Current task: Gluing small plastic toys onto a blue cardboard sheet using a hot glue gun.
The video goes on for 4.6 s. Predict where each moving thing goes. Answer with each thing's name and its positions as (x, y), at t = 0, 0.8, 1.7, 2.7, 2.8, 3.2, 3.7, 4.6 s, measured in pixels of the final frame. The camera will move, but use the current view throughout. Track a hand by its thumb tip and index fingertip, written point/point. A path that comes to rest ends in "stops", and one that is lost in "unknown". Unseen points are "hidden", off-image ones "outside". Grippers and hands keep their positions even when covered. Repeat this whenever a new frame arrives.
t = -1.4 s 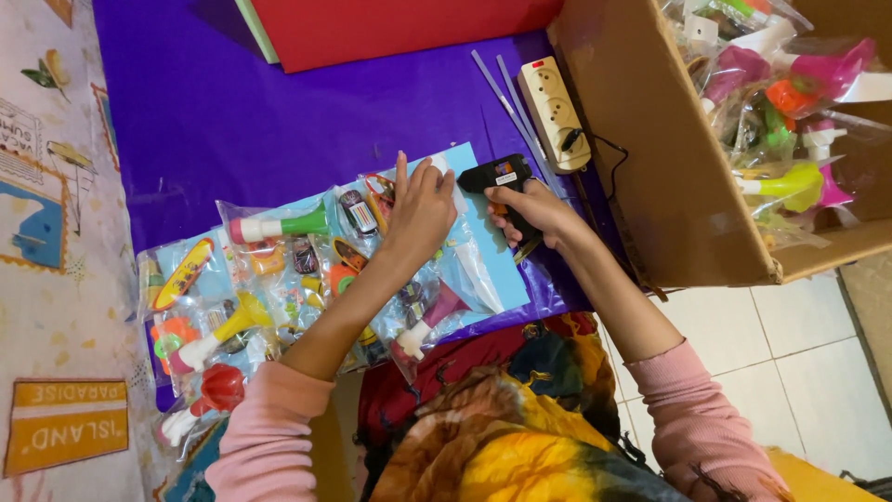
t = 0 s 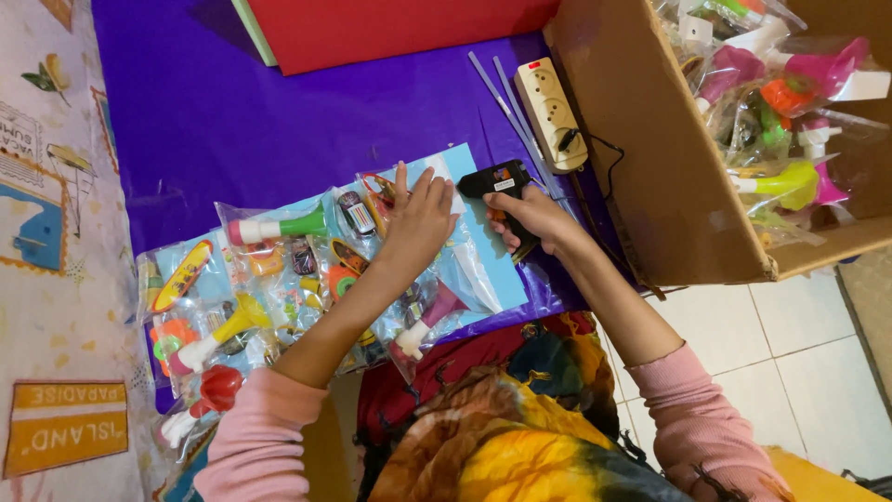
left hand: (457, 211)/(449, 184) (457, 212)/(449, 185) (451, 215)/(447, 187) (456, 220)/(451, 192) (455, 219)/(450, 191) (448, 212)/(452, 190) (444, 217)/(451, 191) (440, 219)/(451, 194)

